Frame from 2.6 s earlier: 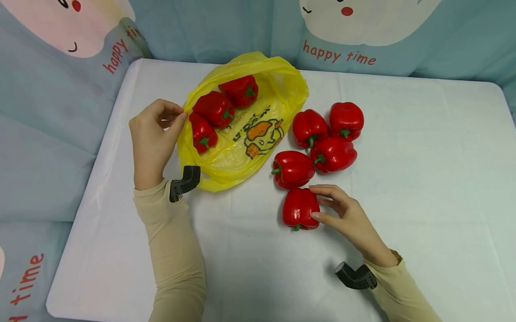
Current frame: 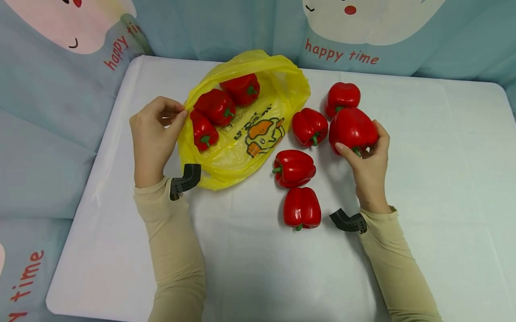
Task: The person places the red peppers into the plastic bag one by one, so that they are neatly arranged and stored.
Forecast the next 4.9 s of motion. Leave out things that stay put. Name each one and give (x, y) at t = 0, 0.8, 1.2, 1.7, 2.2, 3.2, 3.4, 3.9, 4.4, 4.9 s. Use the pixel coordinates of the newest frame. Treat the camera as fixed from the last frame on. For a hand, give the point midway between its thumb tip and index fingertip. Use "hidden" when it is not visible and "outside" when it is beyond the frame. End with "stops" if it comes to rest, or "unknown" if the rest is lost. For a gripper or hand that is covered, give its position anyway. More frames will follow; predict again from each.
red bell pepper: (353, 131) (315, 131) (259, 128) (221, 142) (219, 153) (221, 154) stops
right hand: (353, 131) (312, 132) (257, 130) (216, 142) (216, 153) (222, 150) (235, 146) (283, 162) (307, 207) (303, 208)

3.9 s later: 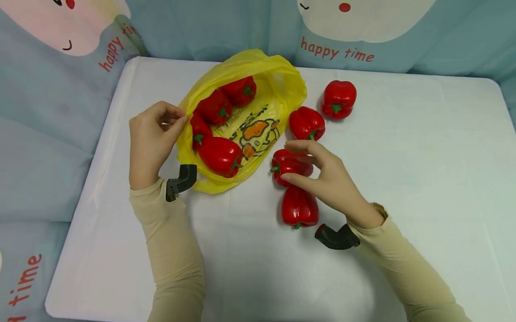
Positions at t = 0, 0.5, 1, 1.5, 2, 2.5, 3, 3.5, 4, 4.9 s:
red bell pepper: (300, 207) (300, 207) (300, 207) (304, 206) (308, 203) (310, 193) (304, 174) (287, 148) (261, 128) (237, 121)
right hand: (280, 161) (305, 206) (301, 206) (306, 202) (314, 198) (319, 187) (315, 166) (299, 138) (267, 115) (230, 108)

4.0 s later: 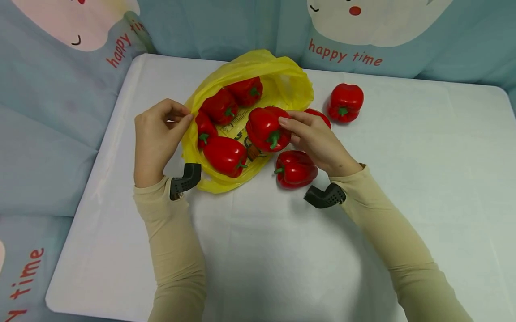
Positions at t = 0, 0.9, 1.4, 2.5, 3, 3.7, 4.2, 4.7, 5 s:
red bell pepper: (268, 129) (244, 121) (242, 127) stops
right hand: (273, 116) (236, 108) (236, 117) (272, 112) (307, 111) (320, 112) (306, 124) (308, 125) (308, 119)

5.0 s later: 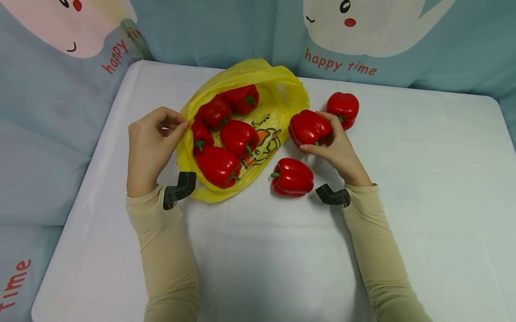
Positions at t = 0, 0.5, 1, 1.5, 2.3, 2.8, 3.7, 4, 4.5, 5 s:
red bell pepper: (310, 129) (295, 123) (281, 113) (265, 112) (263, 117) stops
right hand: (305, 127) (292, 121) (278, 110) (262, 107) (262, 111) (272, 112) (306, 148) (309, 164) (301, 177) (299, 175)

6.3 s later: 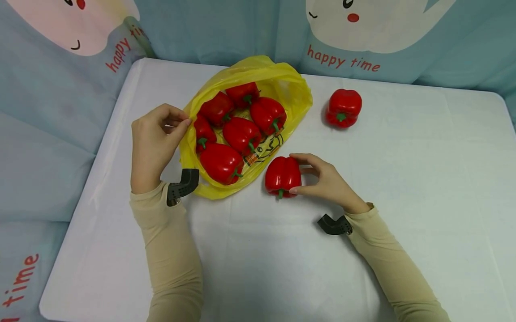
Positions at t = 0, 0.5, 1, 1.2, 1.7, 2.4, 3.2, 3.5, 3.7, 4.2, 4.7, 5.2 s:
red bell pepper: (283, 176) (282, 174) (259, 149) (238, 139) (230, 120) (216, 123) (218, 120) (216, 119) (217, 119) (246, 105) (250, 103) (244, 101)
right hand: (286, 173) (285, 170) (261, 141) (241, 129) (234, 105) (213, 121) (214, 116) (207, 118) (209, 116) (237, 105) (247, 101) (251, 98)

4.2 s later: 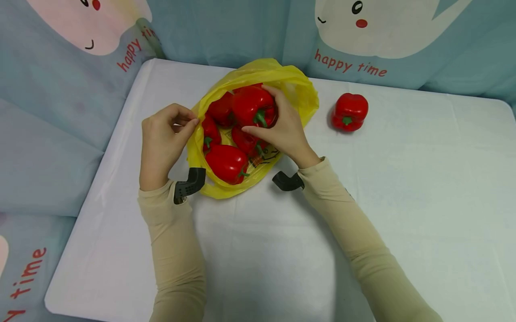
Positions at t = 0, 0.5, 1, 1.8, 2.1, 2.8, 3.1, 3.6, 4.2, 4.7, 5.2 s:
red bell pepper: (350, 112) (350, 112) (350, 112) (350, 112) (358, 112) (363, 108) (366, 108) (355, 104) (284, 119) (245, 139) (225, 139)
right hand: (246, 107) (255, 102) (259, 100) (351, 95) (363, 97) (359, 102) (363, 103) (353, 99) (283, 124) (241, 148) (213, 151)

